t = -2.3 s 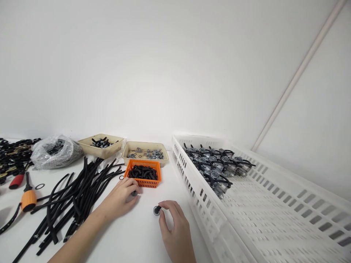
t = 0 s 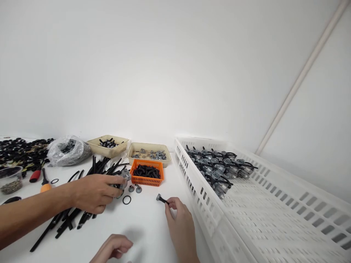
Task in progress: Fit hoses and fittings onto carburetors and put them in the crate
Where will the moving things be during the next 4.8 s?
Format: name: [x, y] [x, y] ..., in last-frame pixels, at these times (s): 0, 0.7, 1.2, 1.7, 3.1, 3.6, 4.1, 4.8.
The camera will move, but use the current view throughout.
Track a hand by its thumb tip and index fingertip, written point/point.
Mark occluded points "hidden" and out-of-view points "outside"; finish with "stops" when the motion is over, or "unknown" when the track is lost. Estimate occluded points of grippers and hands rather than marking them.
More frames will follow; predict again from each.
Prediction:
grey metal carburetor: [122, 182] [122, 182] [124, 186] [124, 180] [159, 198] [148, 186] [147, 193] [146, 193]
metal cap with curved black rubber sleeve: hidden hidden hidden hidden [171, 193] [163, 188] hidden hidden
left hand: [119, 230]/[123, 219] [122, 206]/[122, 195] [126, 194]/[122, 180] [129, 185]/[123, 173] [167, 221]/[158, 176] [157, 195]/[153, 172] [150, 201]/[158, 200] [149, 204]/[155, 208]
right hand: [169, 205]/[167, 205] [167, 206]/[164, 200] [167, 206]/[164, 201] [166, 202]/[163, 197] [165, 186]/[150, 189] [179, 181]/[172, 178] [154, 200]/[152, 224] [153, 209]/[151, 220]

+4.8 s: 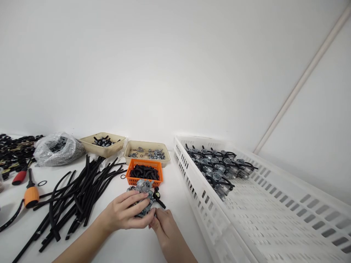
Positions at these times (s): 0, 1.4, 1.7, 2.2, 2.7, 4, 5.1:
metal cap with curved black rubber sleeve: hidden hidden [154, 221] [154, 226] [155, 226] [158, 222] [152, 213]
left hand: [147, 209]/[154, 214] [148, 214]/[150, 218] [147, 205]/[150, 207] [149, 209]/[152, 211] [149, 209]/[152, 212] [145, 202]/[150, 204] [142, 196]/[148, 196]
right hand: [152, 214]/[149, 226] [152, 224]/[145, 226] [150, 218]/[147, 215] [150, 224]/[151, 214] [149, 223]/[152, 221] [150, 217]/[151, 216] [150, 204]/[151, 203]

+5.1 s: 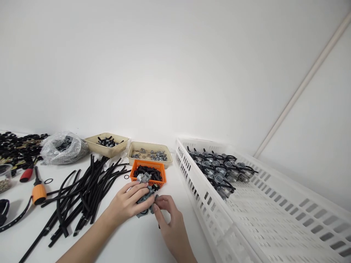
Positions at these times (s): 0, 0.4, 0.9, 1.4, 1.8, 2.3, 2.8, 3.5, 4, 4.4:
grey metal carburetor: [145, 195] [144, 193] [142, 191] [143, 191] [142, 191] [142, 191] [142, 191] [141, 189] stops
metal cap with curved black rubber sleeve: [157, 213] [157, 210] [152, 204] [158, 207] [156, 207] [155, 207] [156, 205] [167, 193] stops
left hand: [148, 196]/[153, 197] [145, 193]/[151, 194] [145, 189]/[151, 190] [146, 192]/[151, 192] [145, 190]/[150, 190] [143, 190]/[150, 190] [143, 191]/[150, 189] [140, 189]/[149, 189] [139, 189]/[149, 188] [137, 188]/[147, 187]
right hand: [155, 204]/[155, 203] [152, 209]/[153, 206] [152, 203]/[148, 200] [151, 203]/[150, 201] [154, 204]/[151, 207] [155, 205]/[147, 204] [152, 206]/[151, 201] [166, 194]/[163, 187] [164, 194]/[165, 191] [165, 194]/[165, 187]

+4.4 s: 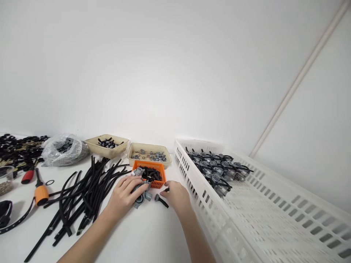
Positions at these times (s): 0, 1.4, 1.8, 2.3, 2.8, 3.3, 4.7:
grey metal carburetor: [140, 188] [145, 190] [143, 189] [139, 187] [141, 190] [146, 198] [146, 199]
metal cap with bare elbow tube: hidden hidden [163, 148] [153, 158] [159, 200] [156, 206] [155, 204]
left hand: [138, 187]/[148, 186] [147, 189]/[153, 188] [145, 186]/[151, 186] [135, 183]/[146, 181] [138, 186]/[149, 184] [147, 195]/[155, 193] [145, 197]/[151, 192]

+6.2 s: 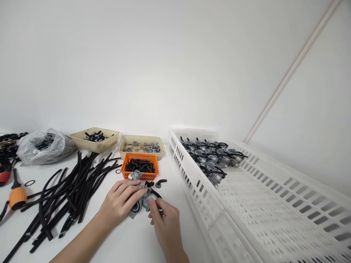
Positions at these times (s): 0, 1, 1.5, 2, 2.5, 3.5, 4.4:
grey metal carburetor: [138, 197] [138, 197] [140, 216] [137, 221] [137, 221] [140, 224] [140, 224]
metal cap with bare elbow tube: [148, 202] [149, 191] [147, 190] [147, 197] [147, 197] [150, 198] [150, 200]
left hand: [139, 195]/[146, 190] [149, 212]/[142, 179] [144, 210]/[150, 198] [143, 219]/[150, 210] [143, 221]/[152, 211] [145, 225]/[152, 215] [144, 227]/[152, 215]
right hand: [151, 198]/[150, 217] [154, 208]/[154, 190] [158, 194]/[151, 190] [150, 197]/[143, 189] [149, 197]/[142, 191] [144, 201]/[143, 193] [151, 199]/[143, 197]

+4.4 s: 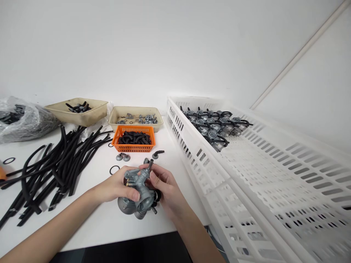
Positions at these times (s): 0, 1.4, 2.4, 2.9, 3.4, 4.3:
left hand: [141, 198]/[151, 185] [142, 197]/[150, 185] [144, 200]/[148, 187] [144, 203]/[150, 187] [143, 206]/[154, 184] [141, 205]/[152, 186]
right hand: [149, 170]/[140, 168] [147, 170]/[142, 164] [141, 173]/[139, 167] [140, 177]/[144, 172] [142, 178]/[148, 175] [151, 168]/[151, 170]

